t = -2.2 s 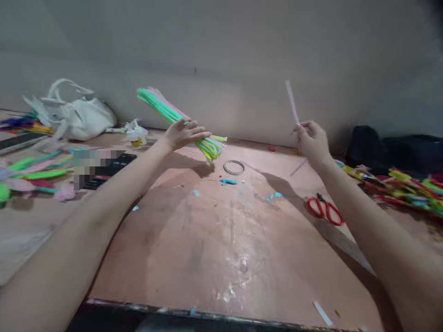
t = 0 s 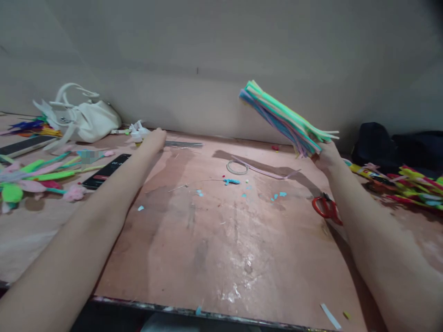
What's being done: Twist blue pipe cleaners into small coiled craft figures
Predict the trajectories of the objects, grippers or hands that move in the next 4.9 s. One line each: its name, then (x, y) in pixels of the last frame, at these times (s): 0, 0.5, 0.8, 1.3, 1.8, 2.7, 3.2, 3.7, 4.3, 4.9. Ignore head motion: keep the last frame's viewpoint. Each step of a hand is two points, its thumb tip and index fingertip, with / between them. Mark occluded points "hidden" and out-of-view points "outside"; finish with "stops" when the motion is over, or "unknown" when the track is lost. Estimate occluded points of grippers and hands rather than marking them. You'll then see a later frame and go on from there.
bundle of multicolored pipe cleaners: (285, 118) (234, 132) (219, 133) (212, 148) (217, 149) (218, 147) (216, 151) stops
blue pipe cleaner: hidden hidden hidden hidden hidden (244, 109) (240, 136) (238, 155) (217, 195) (220, 191)
right hand: (303, 137)/(306, 136) (257, 134)/(259, 134) (245, 135)/(247, 136) (238, 145)/(242, 145) (242, 137)/(238, 144) (231, 154)/(233, 139) (242, 160)/(243, 151) (267, 147)/(265, 145) (220, 192)/(224, 198) (224, 183)/(225, 191)

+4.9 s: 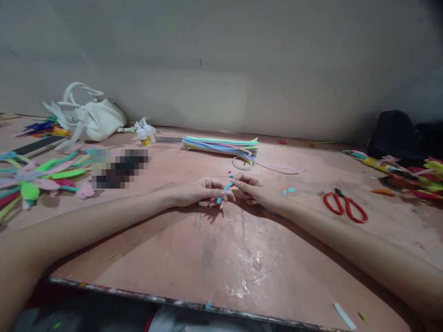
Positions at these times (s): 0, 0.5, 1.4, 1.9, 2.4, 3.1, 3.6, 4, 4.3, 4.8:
blue pipe cleaner: (227, 187) (229, 175) (230, 177) (232, 179) (236, 164) (251, 186) (247, 142) (225, 146) (225, 132) (233, 140)
left hand: (234, 194)/(228, 201) (235, 178)/(228, 180) (233, 184)/(238, 180) (227, 188)/(234, 192) (222, 177)/(229, 177) (240, 161)/(244, 148) (223, 171)/(229, 151) unknown
right hand: (230, 179)/(232, 187) (232, 178)/(229, 187) (231, 187)/(228, 198) (225, 181)/(223, 191) (229, 167)/(226, 180) (234, 130)/(238, 154) (236, 123)/(241, 125) (254, 151)/(255, 152) (244, 140)/(231, 142) (237, 141)/(230, 135)

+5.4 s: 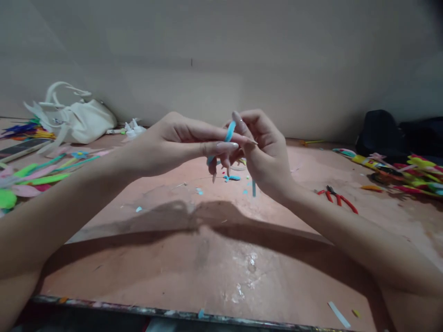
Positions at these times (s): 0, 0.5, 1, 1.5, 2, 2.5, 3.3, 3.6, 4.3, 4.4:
blue pipe cleaner: (230, 131) (218, 128) (218, 139) (223, 147) (223, 161) (212, 182) (203, 180) (206, 185) (209, 168) (208, 163)
left hand: (240, 148)/(243, 155) (219, 136)/(218, 132) (220, 148)/(220, 122) (224, 150)/(220, 164) (226, 160)/(216, 172) (239, 178)/(216, 183) (242, 174)/(220, 189) (238, 168)/(209, 184) unknown
right hand: (231, 119)/(222, 128) (224, 127)/(198, 132) (219, 125)/(210, 139) (221, 144)/(223, 142) (222, 151)/(226, 157) (226, 167)/(226, 182) (223, 184)/(232, 192) (225, 178)/(229, 179) (221, 160)/(227, 174) (220, 158)/(226, 171)

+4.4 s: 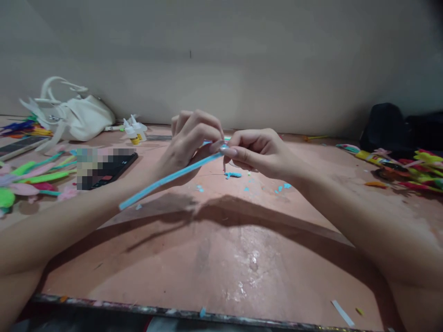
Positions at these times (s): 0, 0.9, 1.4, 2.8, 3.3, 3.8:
blue pipe cleaner: (208, 160) (199, 156) (206, 154) (213, 189) (217, 188) (217, 188)
right hand: (220, 154)/(227, 168) (211, 160)/(226, 169) (221, 156)/(224, 164) (219, 189)/(220, 189) stops

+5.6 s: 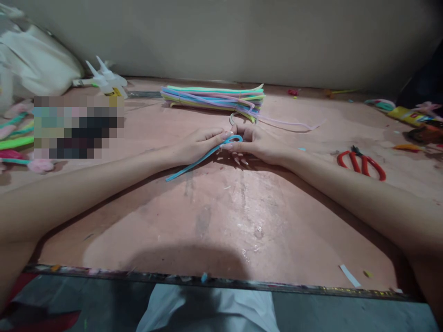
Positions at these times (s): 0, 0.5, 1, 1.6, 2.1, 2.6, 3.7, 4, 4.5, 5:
blue pipe cleaner: (218, 148) (223, 143) (232, 129) (225, 135) (235, 156) (243, 103) (226, 112) (235, 109) (238, 112) (223, 127)
left hand: (240, 132)/(228, 151) (241, 131)/(224, 148) (229, 116)/(225, 137) (233, 127)/(225, 130) (241, 158)/(228, 168) (238, 120)/(228, 134) (236, 134)/(236, 129) (233, 134)/(234, 134) (232, 133)/(231, 134) (226, 151)/(227, 150)
right hand: (221, 146)/(228, 144) (224, 144)/(225, 125) (214, 127)/(216, 136) (224, 143)/(224, 155) (245, 156)/(248, 162) (228, 115)/(243, 134) (224, 110)/(236, 128) (229, 109)/(237, 126) (227, 111)/(236, 123) (222, 120)/(237, 136)

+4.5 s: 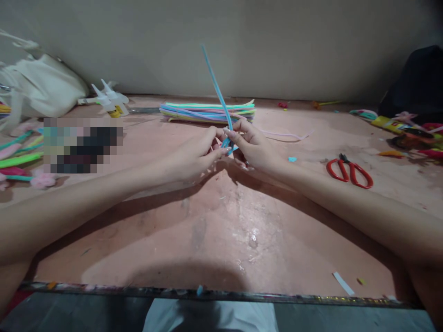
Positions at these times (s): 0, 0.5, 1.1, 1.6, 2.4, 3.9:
blue pipe cleaner: (230, 127) (217, 141) (218, 142) (220, 146) (221, 150) (226, 151)
left hand: (226, 146)/(225, 147) (221, 163)/(222, 161) (221, 158)/(226, 155) (220, 153)/(221, 154) (221, 161)/(223, 161) (220, 158)/(213, 158)
right hand: (220, 127)/(229, 137) (215, 136)/(231, 149) (215, 138)/(227, 151) (218, 139)/(226, 152) (218, 145)/(224, 155) (216, 159)/(219, 175)

